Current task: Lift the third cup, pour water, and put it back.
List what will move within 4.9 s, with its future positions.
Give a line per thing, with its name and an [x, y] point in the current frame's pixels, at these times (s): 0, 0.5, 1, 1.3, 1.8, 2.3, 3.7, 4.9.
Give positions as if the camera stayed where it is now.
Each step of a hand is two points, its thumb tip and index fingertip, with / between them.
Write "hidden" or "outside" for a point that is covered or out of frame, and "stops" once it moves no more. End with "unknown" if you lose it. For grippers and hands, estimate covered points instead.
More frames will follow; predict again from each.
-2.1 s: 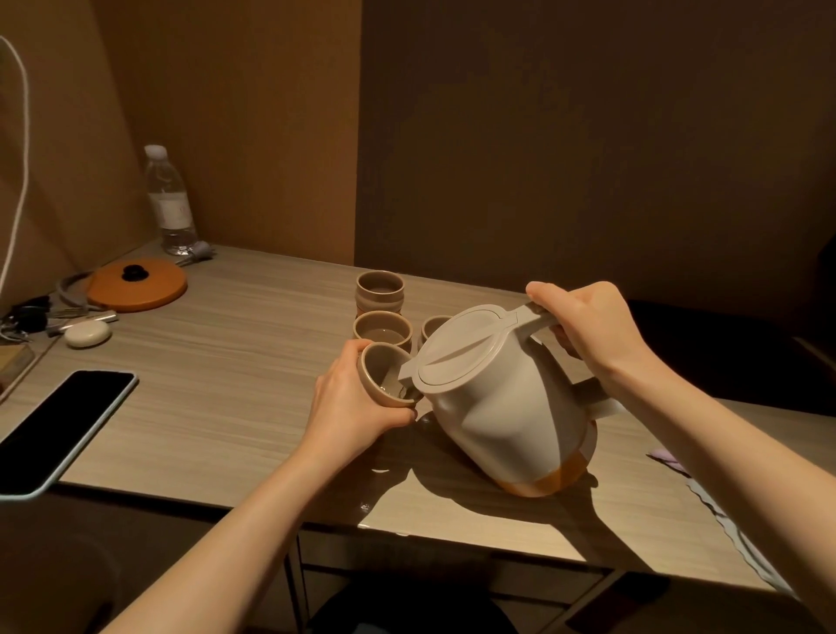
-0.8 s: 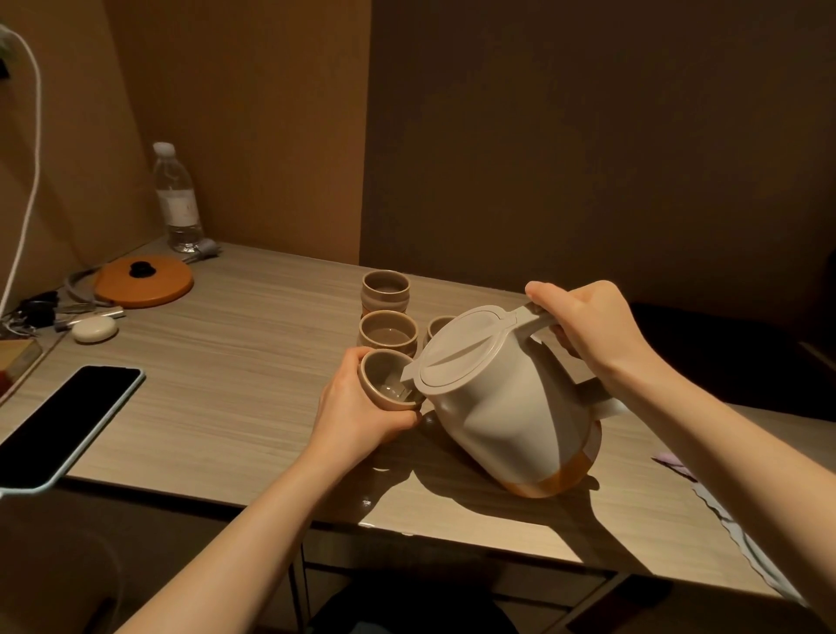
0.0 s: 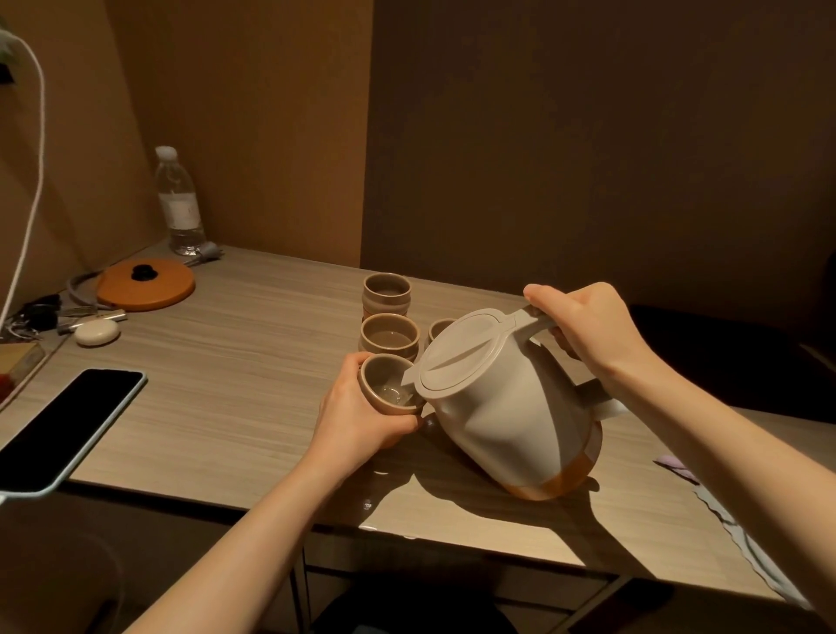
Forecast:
white kettle with orange base: [511, 409] [509, 408] [505, 408] [503, 408] [502, 408] [511, 410] [509, 412] [593, 381]
beige ceramic cup with terracotta base: [389, 391] [388, 392] [385, 396] [384, 398] [382, 399] [389, 397] [387, 402] [472, 345]
left hand: [422, 422]/[384, 355] [421, 423]/[384, 357] [419, 427]/[380, 365] [417, 427]/[379, 366] [416, 430]/[379, 369] [424, 426]/[385, 364] [422, 431]/[383, 369] [513, 358]/[463, 299]
right hand: [522, 287]/[548, 340] [522, 288]/[543, 335] [511, 288]/[534, 332] [509, 288]/[545, 337] [508, 288]/[538, 336] [528, 292]/[551, 342] [521, 292]/[549, 348] [706, 298]/[699, 337]

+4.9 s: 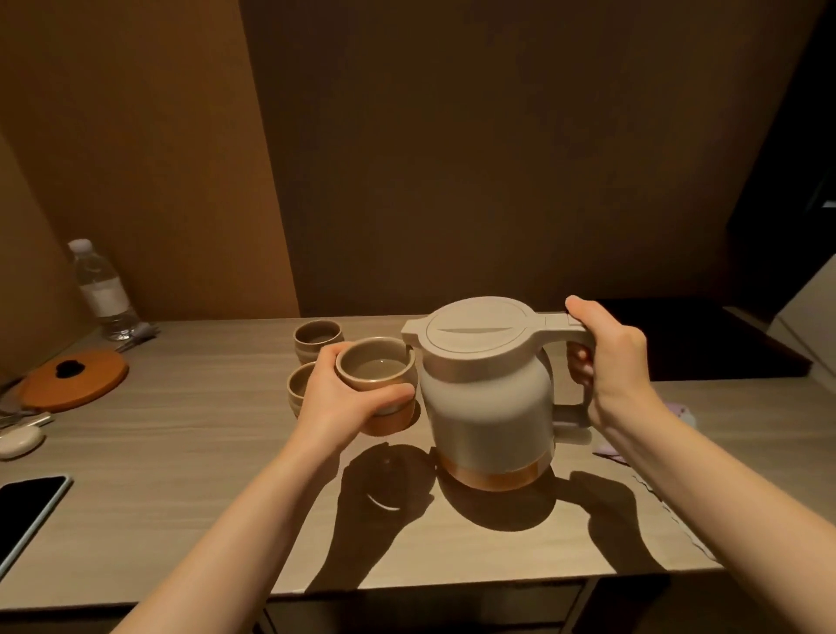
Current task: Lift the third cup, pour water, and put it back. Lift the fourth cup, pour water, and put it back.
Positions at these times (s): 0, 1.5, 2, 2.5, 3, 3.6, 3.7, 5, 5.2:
white kettle with orange base: [489, 396] [479, 358] [475, 364] [461, 374] [452, 378] [459, 376] [462, 373] [467, 449] [463, 452]
beige ceramic cup with terracotta base: [379, 382] [386, 337] stops
brownish ceramic cup with terracotta base: [317, 342] [317, 342] [317, 342] [317, 342] [322, 344] [313, 313] [315, 300] [350, 442] [352, 444]
left hand: [414, 388]/[364, 340] [404, 348]/[375, 329] [395, 347]/[362, 309] [338, 342]/[301, 304] [341, 349]/[301, 327] [334, 317]/[293, 289] [335, 305]/[294, 274] [380, 457]/[336, 401] [380, 462]/[339, 402]
right hand: [569, 298]/[566, 337] [540, 289]/[529, 315] [536, 291]/[523, 318] [524, 293]/[522, 326] [513, 297]/[514, 329] [520, 286]/[521, 321] [526, 282]/[526, 319] [533, 333]/[537, 383] [522, 337]/[526, 383]

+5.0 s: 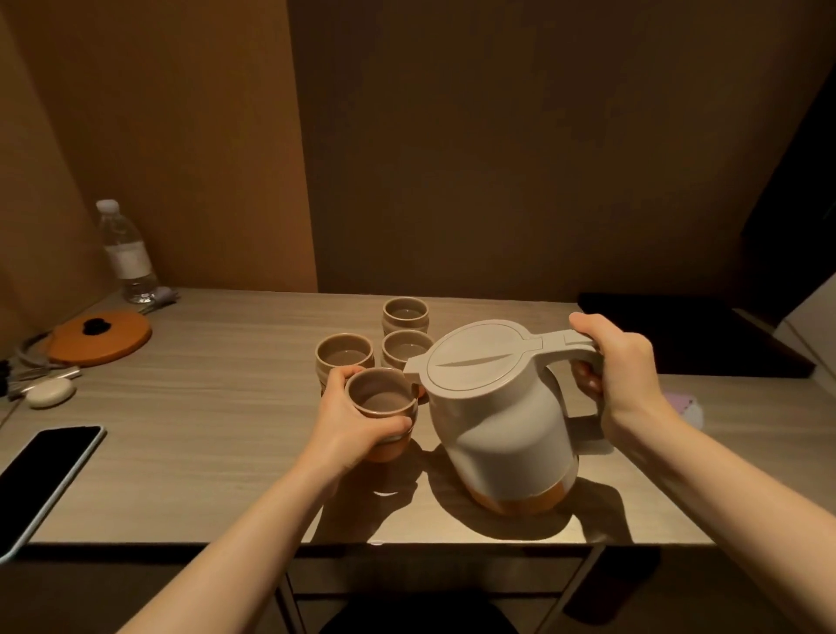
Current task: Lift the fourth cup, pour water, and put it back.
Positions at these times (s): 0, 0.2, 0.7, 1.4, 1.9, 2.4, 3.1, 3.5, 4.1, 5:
white kettle with orange base: [502, 417] [496, 420] [489, 416] [479, 414] [473, 412] [465, 410] [450, 412] [446, 412] stops
brownish ceramic cup with terracotta base: [383, 408] [384, 409] [372, 376] [364, 381] [352, 388] [345, 394] [330, 405] [325, 413] [320, 418] [320, 421]
left hand: [411, 423]/[369, 368] [411, 428]/[372, 370] [403, 416]/[377, 345] [393, 421]/[374, 345] [383, 425]/[359, 351] [378, 429]/[353, 361] [366, 441]/[345, 374] [365, 445]/[341, 381] [364, 449]/[336, 388] [366, 451]/[335, 390]
right hand: [571, 313]/[574, 358] [559, 316]/[562, 358] [544, 310]/[549, 352] [520, 301]/[525, 343] [499, 295]/[506, 337] [478, 294]/[489, 335] [448, 293]/[461, 337] [440, 296]/[462, 339] [432, 292]/[449, 336] [429, 291]/[454, 336]

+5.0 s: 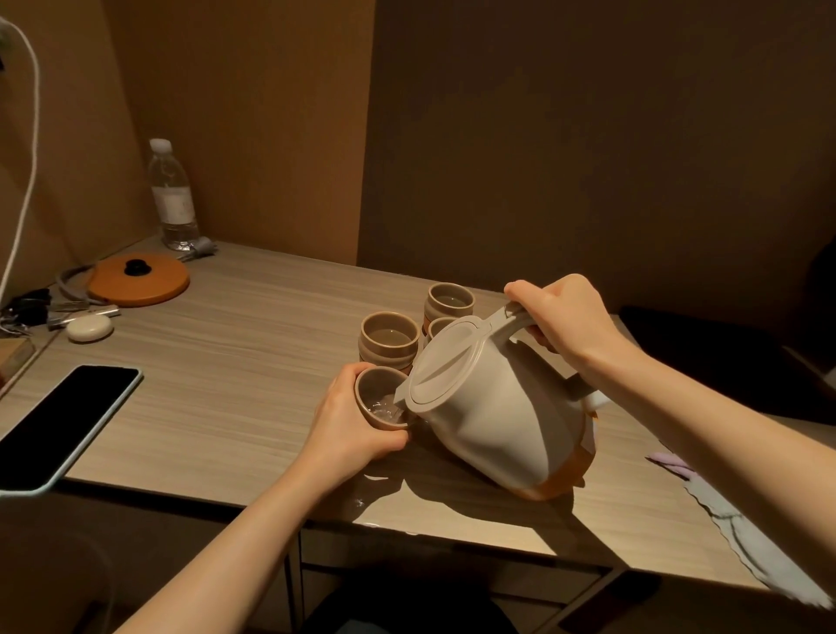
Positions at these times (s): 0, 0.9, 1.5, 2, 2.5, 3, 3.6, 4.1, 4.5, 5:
white kettle with orange base: [502, 410] [525, 398] [539, 397] [544, 400] [551, 402] [576, 377] [598, 318] [577, 306] [554, 316] [553, 320]
brownish ceramic cup with terracotta base: [383, 403] [398, 399] [411, 402] [417, 405] [423, 402] [447, 356] [475, 276] [428, 253] [405, 284] [405, 297]
left hand: [411, 437]/[386, 370] [428, 439]/[404, 370] [440, 438]/[414, 371] [447, 441]/[420, 374] [453, 433]/[422, 365] [476, 381]/[439, 315] [497, 281]/[457, 236] [448, 255]/[406, 224] [421, 290]/[385, 264] [420, 309]/[383, 281]
right hand: [506, 282]/[522, 333] [512, 268]/[533, 320] [524, 265]/[546, 312] [532, 268]/[554, 317] [564, 270]/[574, 321] [651, 248]/[654, 289] [732, 215]/[725, 254] [682, 230]/[665, 257] [640, 249]/[625, 278] [635, 253]/[622, 283]

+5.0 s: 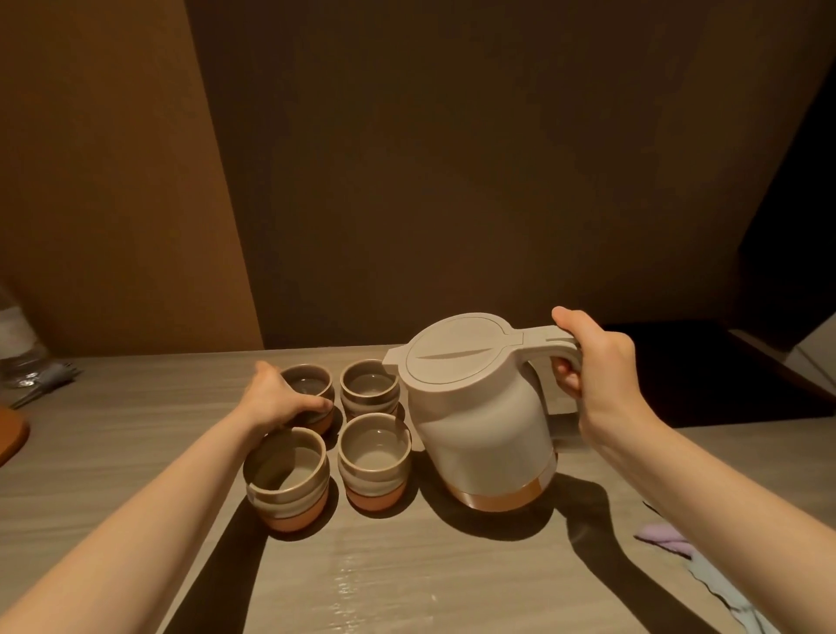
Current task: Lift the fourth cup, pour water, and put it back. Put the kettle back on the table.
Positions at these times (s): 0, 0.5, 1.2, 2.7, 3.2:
white kettle with orange base: [479, 413] [487, 421] [531, 417] [482, 414] [483, 414]
left hand: [332, 404]/[283, 375] [334, 391]/[290, 341] [431, 322]/[454, 372] [471, 364]/[427, 363] [447, 359]/[430, 368]
right hand: [557, 308]/[549, 352] [571, 312]/[563, 358] [653, 310]/[647, 354] [559, 346]/[546, 374] [583, 339]/[550, 363]

